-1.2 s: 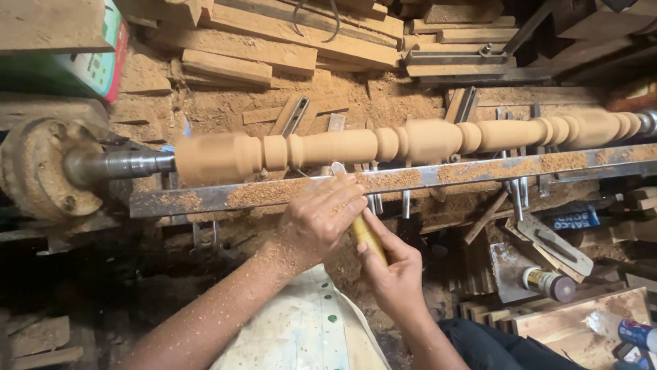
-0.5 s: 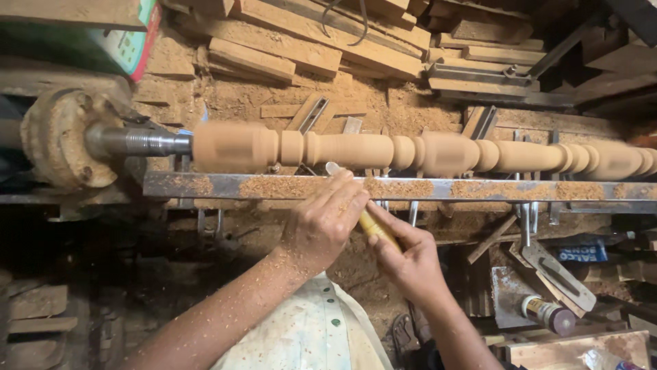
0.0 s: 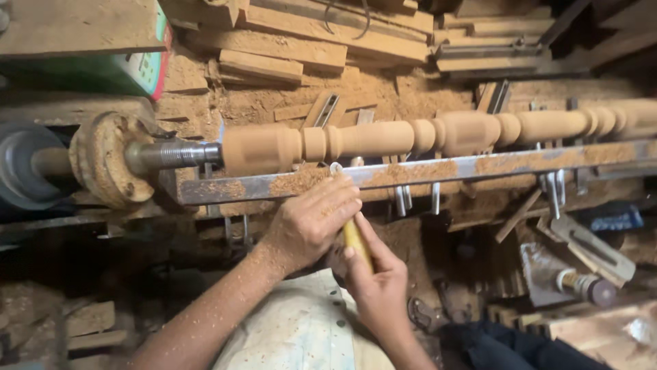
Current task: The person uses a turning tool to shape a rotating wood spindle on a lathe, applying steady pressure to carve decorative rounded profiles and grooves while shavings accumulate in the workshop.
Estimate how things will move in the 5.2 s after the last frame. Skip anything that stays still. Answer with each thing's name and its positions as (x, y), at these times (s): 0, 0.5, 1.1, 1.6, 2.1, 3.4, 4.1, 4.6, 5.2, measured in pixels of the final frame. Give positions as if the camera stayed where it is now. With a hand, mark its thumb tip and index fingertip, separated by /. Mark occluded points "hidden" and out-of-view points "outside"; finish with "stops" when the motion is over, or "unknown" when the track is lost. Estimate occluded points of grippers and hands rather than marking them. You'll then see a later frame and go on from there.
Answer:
turning gouge with yellow wooden handle: (351, 231) (340, 226) (354, 218) (349, 219) (337, 224) (315, 224) (324, 223) (324, 222) (319, 220)
left hand: (348, 214)/(354, 201) (332, 206)/(342, 192) (339, 197)/(348, 185) (331, 202)/(341, 187) (328, 208)/(336, 191) (309, 208)/(317, 193) (309, 204)/(321, 196) (307, 204)/(318, 195) (304, 202)/(315, 189)
right hand: (346, 249)/(352, 213) (337, 241)/(348, 208) (355, 237)/(358, 203) (352, 237)/(353, 202) (337, 241)/(347, 210) (316, 242)/(325, 212) (330, 240)/(331, 206) (334, 239)/(333, 206) (325, 237)/(326, 206)

